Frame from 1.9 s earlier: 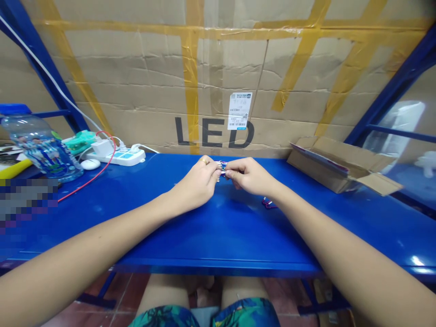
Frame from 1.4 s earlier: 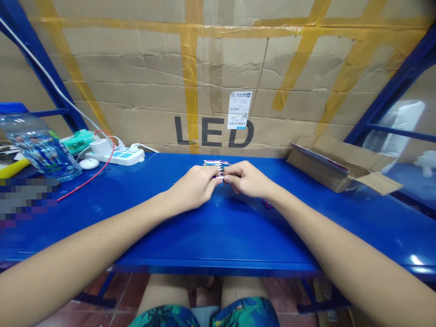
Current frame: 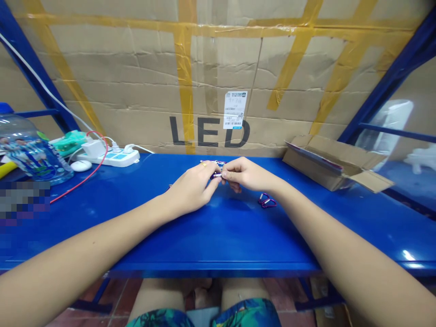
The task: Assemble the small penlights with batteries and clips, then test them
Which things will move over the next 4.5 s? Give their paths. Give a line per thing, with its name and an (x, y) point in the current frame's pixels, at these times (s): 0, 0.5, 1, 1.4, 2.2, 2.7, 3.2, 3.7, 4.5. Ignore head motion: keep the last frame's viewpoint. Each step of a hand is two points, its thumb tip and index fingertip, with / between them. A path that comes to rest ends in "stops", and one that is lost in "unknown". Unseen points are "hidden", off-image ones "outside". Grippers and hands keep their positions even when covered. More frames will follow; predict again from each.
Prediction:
purple carabiner clip: (263, 199) (263, 199) (262, 198) (236, 193) (223, 180) (218, 175) stops
left hand: (218, 179)/(221, 178) (219, 179)/(221, 174) (213, 177)/(212, 177) (214, 177)/(213, 178) (215, 179)/(217, 178) (211, 177)/(213, 181) (217, 176)/(216, 171) (214, 176)/(215, 174) (213, 173)/(213, 171)
right hand: (219, 175)/(225, 184) (215, 175)/(226, 185) (260, 198)/(271, 196) (237, 188)/(238, 189) (225, 185)/(224, 184) (219, 174)/(226, 176) (224, 174)/(229, 175) (221, 173)/(225, 178) (223, 169)/(226, 174)

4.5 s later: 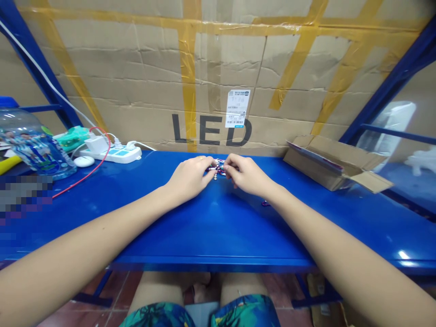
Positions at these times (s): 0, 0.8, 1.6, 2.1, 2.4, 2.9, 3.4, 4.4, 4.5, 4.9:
purple penlight: (213, 169) (213, 173) (212, 177) (213, 178) (212, 179) (213, 177) stops
purple carabiner clip: (222, 169) (224, 183) hidden hidden hidden hidden hidden hidden hidden hidden
left hand: (214, 170)/(215, 169) (217, 177)/(213, 171) (196, 137)/(218, 157) (196, 137)/(219, 159) (196, 137)/(219, 159) (194, 136)/(217, 157) stops
right hand: (225, 167)/(228, 172) (218, 176)/(220, 182) (216, 179)/(215, 184) (218, 181)/(214, 187) (218, 182)/(214, 188) (218, 180)/(214, 187) stops

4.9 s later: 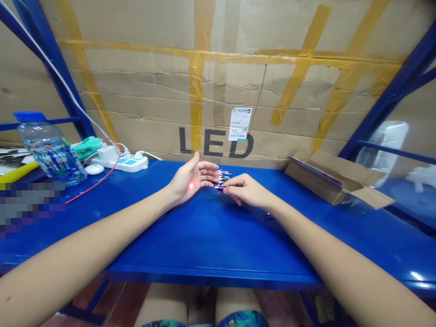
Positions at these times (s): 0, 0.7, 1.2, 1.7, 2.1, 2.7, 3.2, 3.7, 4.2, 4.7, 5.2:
purple penlight: (219, 188) (221, 182) (223, 161) (211, 167) stops
purple penlight: hidden hidden (172, 203) (172, 203) (172, 203) (172, 203) (186, 203) (213, 204) (236, 198) (235, 199) (230, 192)
left hand: (198, 149)/(218, 168) (201, 151)/(215, 168) (192, 160)/(191, 169) (192, 161)/(191, 171) (192, 162)/(192, 172) (184, 187)/(183, 188) (190, 197)/(190, 194) (208, 190)/(210, 189) (213, 188)/(217, 190) (213, 190)/(219, 193) (213, 192)/(214, 196)
right hand: (223, 190)/(221, 196) (225, 186)/(223, 192) (223, 163)/(221, 162) (212, 167)/(208, 168) (212, 166)/(208, 168) (203, 170)/(202, 176) (228, 179)/(230, 189) (227, 183)/(231, 192) (239, 208)/(243, 208) (240, 211)/(246, 210) (233, 202)/(233, 199)

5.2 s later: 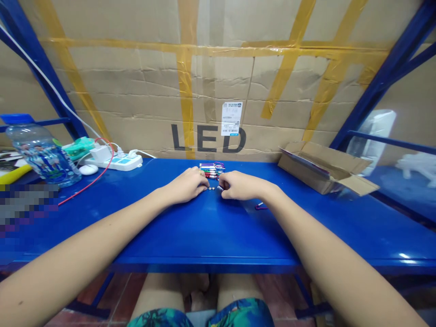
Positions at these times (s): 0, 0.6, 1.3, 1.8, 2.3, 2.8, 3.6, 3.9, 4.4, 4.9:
purple penlight: (222, 186) (220, 184) (221, 186) (220, 185) (218, 185) (220, 185) (218, 188) (218, 187) (203, 177) (192, 164)
left hand: (206, 187)/(208, 191) (216, 183)/(220, 185) (210, 184)/(212, 186) (207, 188)/(209, 191) (216, 180)/(219, 182) (214, 187)/(216, 188) (216, 179)/(220, 182) (216, 181)/(217, 180) (207, 166)/(207, 169) (195, 151)/(196, 155)
right hand: (225, 196)/(225, 192) (223, 190)/(219, 188) (226, 191)/(219, 187) (225, 192)/(219, 187) (223, 188)/(217, 185) (224, 189)/(220, 185) (224, 190)/(218, 186) (220, 190)/(217, 186) (202, 176)/(204, 182) (201, 185)/(201, 186)

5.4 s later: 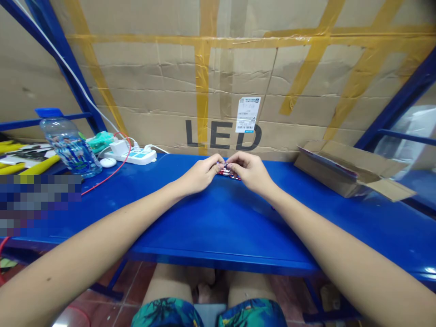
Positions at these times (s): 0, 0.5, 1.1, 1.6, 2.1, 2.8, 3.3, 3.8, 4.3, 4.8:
purple penlight: (220, 166) (222, 171) (224, 174) (225, 176) (226, 172) (223, 173) (223, 178) (223, 178) (223, 176) (227, 174)
left hand: (225, 163)/(224, 169) (225, 172)/(223, 178) (225, 178)/(223, 179) (225, 175)/(225, 177) (225, 170)/(225, 176) (226, 174)/(225, 178) (226, 180)/(226, 181) (226, 177)/(224, 186) (229, 178)/(227, 182) (226, 173)/(226, 180)
right hand: (227, 165)/(227, 167) (227, 173)/(231, 181) (228, 177)/(233, 181) (232, 177)/(237, 182) stops

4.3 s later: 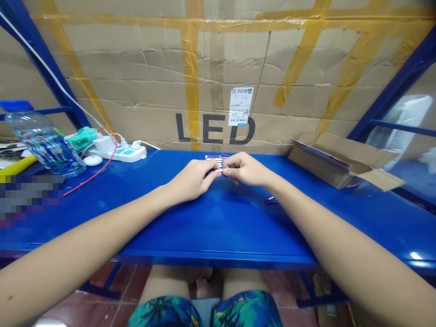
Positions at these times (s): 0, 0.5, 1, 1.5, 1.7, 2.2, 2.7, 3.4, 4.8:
purple carabiner clip: (271, 201) (271, 201) (271, 201) (271, 201) (271, 201) (271, 201) (271, 201) (226, 184) (222, 183)
left hand: (220, 173)/(218, 177) (217, 168)/(217, 175) (218, 175)/(217, 176) (217, 169)/(216, 178) (218, 171)/(216, 178) (220, 170)/(218, 173) (218, 167)/(220, 163) (219, 169)/(219, 168) (209, 160)/(209, 168)
right hand: (223, 174)/(229, 178) (223, 172)/(231, 177) (224, 175)/(230, 179) (224, 173)/(232, 178) (224, 173)/(232, 178) (222, 170)/(228, 176) (244, 175)/(246, 175) (240, 186)/(236, 194) (231, 181)/(230, 183)

